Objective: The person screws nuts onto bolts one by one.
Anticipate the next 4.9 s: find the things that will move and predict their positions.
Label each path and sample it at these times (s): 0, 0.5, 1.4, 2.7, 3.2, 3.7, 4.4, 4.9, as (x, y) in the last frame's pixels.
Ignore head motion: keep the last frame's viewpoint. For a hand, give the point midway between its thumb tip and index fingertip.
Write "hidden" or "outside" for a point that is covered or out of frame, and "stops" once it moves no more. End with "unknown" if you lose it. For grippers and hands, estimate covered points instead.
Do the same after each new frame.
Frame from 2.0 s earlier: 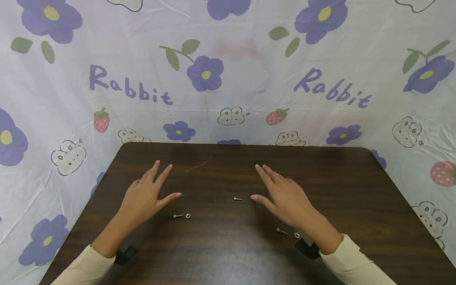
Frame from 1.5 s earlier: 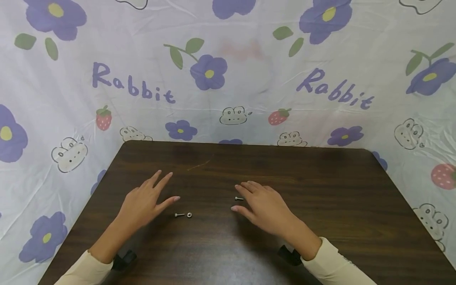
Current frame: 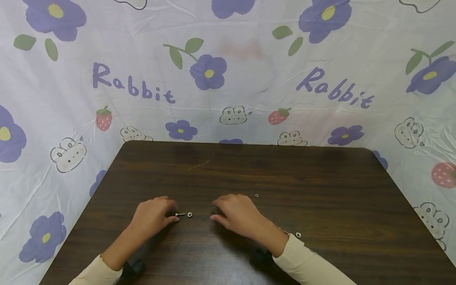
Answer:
silver bolt: (180, 215) (180, 214) (174, 213) (173, 212) (175, 211) (189, 205) (220, 194) (235, 192)
silver hex nut: (190, 215) (190, 215) (190, 215) (189, 215) (193, 210) (212, 197) (234, 192) (239, 191)
left hand: (186, 210) (186, 209) (182, 208) (180, 207) (182, 206) (195, 200) (222, 189) (235, 187)
right hand: (217, 205) (210, 207) (203, 208) (196, 210) (199, 205) (216, 193) (237, 188) (241, 188)

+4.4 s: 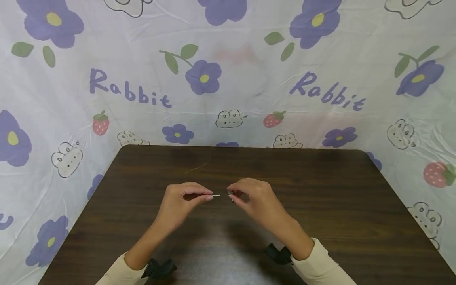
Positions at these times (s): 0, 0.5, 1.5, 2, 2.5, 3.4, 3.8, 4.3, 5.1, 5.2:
silver bolt: (215, 196) (229, 193) (232, 187) stops
silver hex nut: (229, 194) (234, 193) (236, 188) stops
left hand: (217, 191) (230, 189) (231, 182) stops
right hand: (232, 190) (236, 190) (237, 184) (237, 182) (242, 180) (238, 181) (240, 184) (240, 180) (240, 183) (241, 184)

